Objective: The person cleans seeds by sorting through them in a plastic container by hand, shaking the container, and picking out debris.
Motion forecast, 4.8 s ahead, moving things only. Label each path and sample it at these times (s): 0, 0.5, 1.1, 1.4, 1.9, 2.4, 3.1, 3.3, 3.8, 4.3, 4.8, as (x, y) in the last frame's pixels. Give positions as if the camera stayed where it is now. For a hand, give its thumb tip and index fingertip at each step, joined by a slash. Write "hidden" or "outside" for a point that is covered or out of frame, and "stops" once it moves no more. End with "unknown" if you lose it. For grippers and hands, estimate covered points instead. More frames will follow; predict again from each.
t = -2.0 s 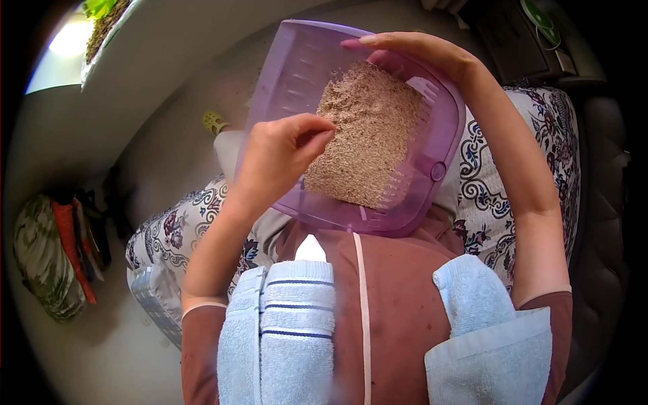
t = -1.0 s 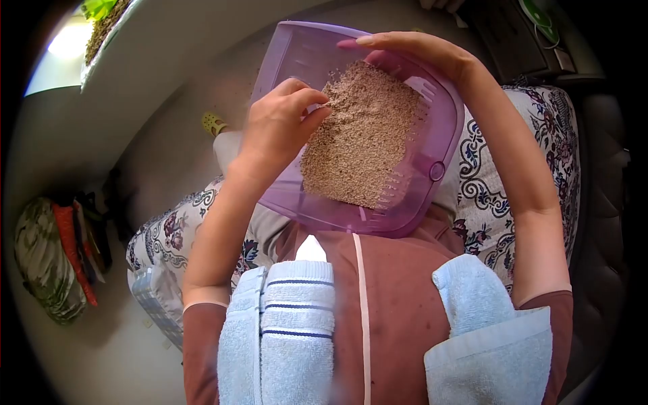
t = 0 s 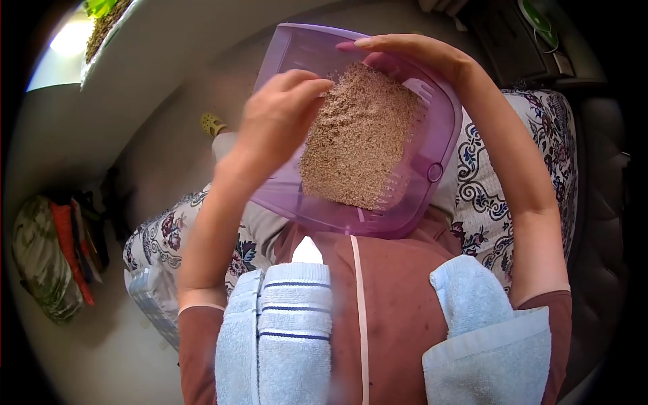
translucent purple plastic container of seeds: (350, 131) (351, 130) (350, 132) (355, 130) (362, 104) (323, 86) (321, 74) (301, 41) (282, 23) (319, 96) (327, 73)
left hand: (320, 99)/(329, 83) (341, 188)/(355, 182) (373, 146)/(382, 138) (258, 119)/(258, 107) (274, 129)/(300, 121) (230, 80)/(256, 75) (219, 75)/(235, 65) (185, 65)/(200, 44) (150, 76)/(171, 41) (229, 83)/(235, 72) (221, 79)/(233, 60)
right hand: (363, 46)/(343, 56) (366, 46)/(347, 55) (365, 43)/(344, 51) (374, 47)/(352, 54) (421, 39)/(395, 42) (393, 48)/(377, 41) (406, 36)/(394, 29) (414, 28)/(393, 6) (430, 19)/outside (402, 75)/(383, 62) (425, 62)/(407, 43)

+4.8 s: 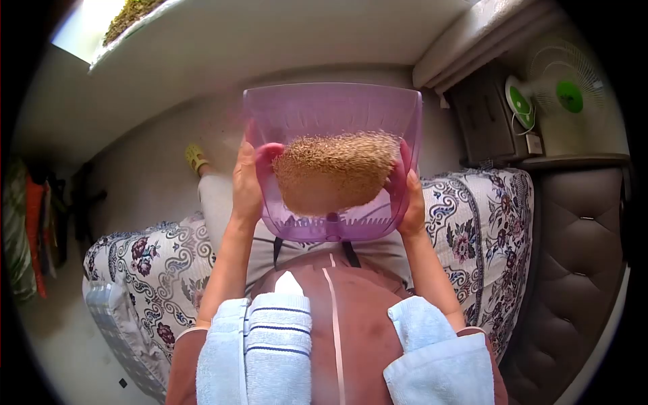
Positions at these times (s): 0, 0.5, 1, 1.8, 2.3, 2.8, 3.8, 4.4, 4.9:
translucent purple plastic container of seeds: (333, 162) (338, 150) (341, 152) (323, 155) (335, 146) (349, 144) (330, 179) (313, 173) (297, 175)
left hand: (243, 143)/(252, 121) (222, 137)/(239, 107) (213, 129)/(243, 103) (219, 130)/(234, 109) (212, 127)/(236, 95) (206, 121)/(232, 82) (258, 140)/(261, 120) (237, 144)/(244, 135) (233, 152)/(239, 147)
right hand: (413, 166)/(401, 142) (425, 165)/(411, 138) (457, 167)/(434, 125) (415, 162)/(399, 134) (435, 164)/(421, 130) (471, 155)/(448, 114) (405, 162)/(383, 152) (385, 152)/(378, 137) (355, 152)/(349, 141)

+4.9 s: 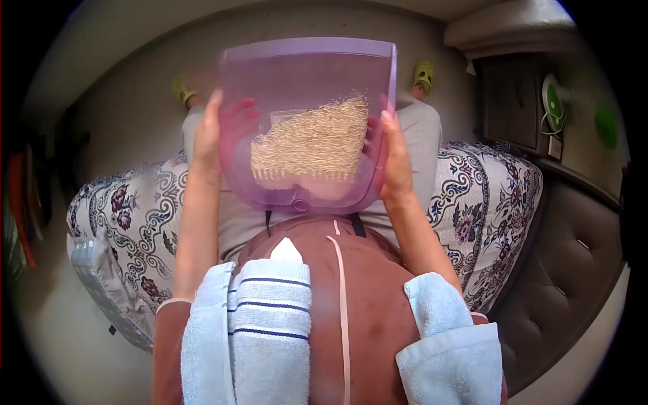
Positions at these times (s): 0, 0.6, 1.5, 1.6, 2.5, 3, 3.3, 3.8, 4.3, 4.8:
translucent purple plastic container of seeds: (307, 127) (327, 118) (306, 118) (341, 120) (329, 120) (321, 127) (311, 151) (309, 173) stops
left hand: (224, 91)/(234, 82) (250, 86)/(251, 76) (224, 90)/(233, 81) (263, 89)/(264, 77) (247, 93)/(249, 82) (185, 105)/(180, 87) (309, 128)/(322, 117) (315, 156)/(323, 142) (319, 154)/(325, 144) (306, 147)/(309, 150)
right hand: (388, 113)/(378, 94) (411, 97)/(390, 88) (391, 103)/(380, 90) (429, 101)/(406, 90) (414, 98)/(398, 91) (418, 120)/(403, 83) (399, 137)/(384, 91) (385, 162)/(371, 107) stops

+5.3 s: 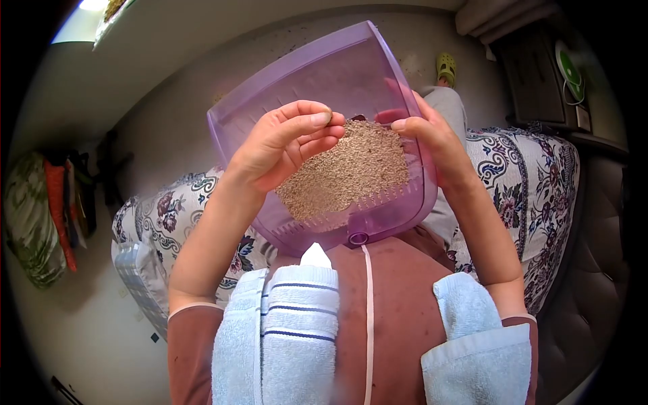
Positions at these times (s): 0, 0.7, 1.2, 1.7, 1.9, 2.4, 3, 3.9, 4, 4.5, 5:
translucent purple plastic container of seeds: (328, 146) (325, 148) (327, 148) (330, 148) (337, 147) (336, 149) (340, 147) stops
left hand: (317, 113)/(329, 109) (321, 119)/(338, 102) (316, 110)/(334, 98) (249, 22)/(230, 2) (273, 56)/(275, 43) (340, 138)/(341, 128) (338, 136)/(337, 137) (336, 154)/(333, 151) (329, 150)/(326, 147) (206, 38)/(189, 18) (347, 134)/(349, 125)

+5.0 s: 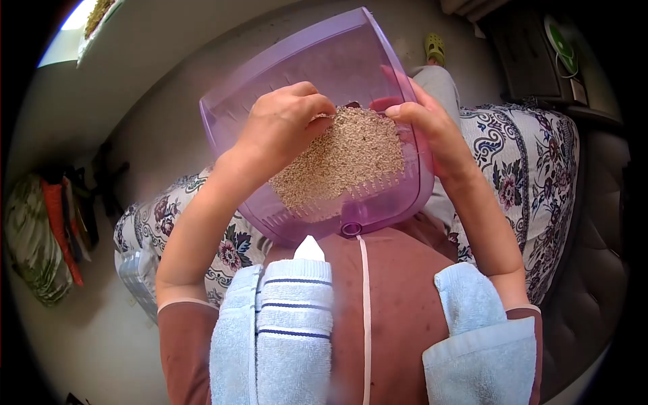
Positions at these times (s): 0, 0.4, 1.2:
left hand: (327, 119)/(328, 109) (331, 122)/(336, 116) (321, 98)/(341, 101)

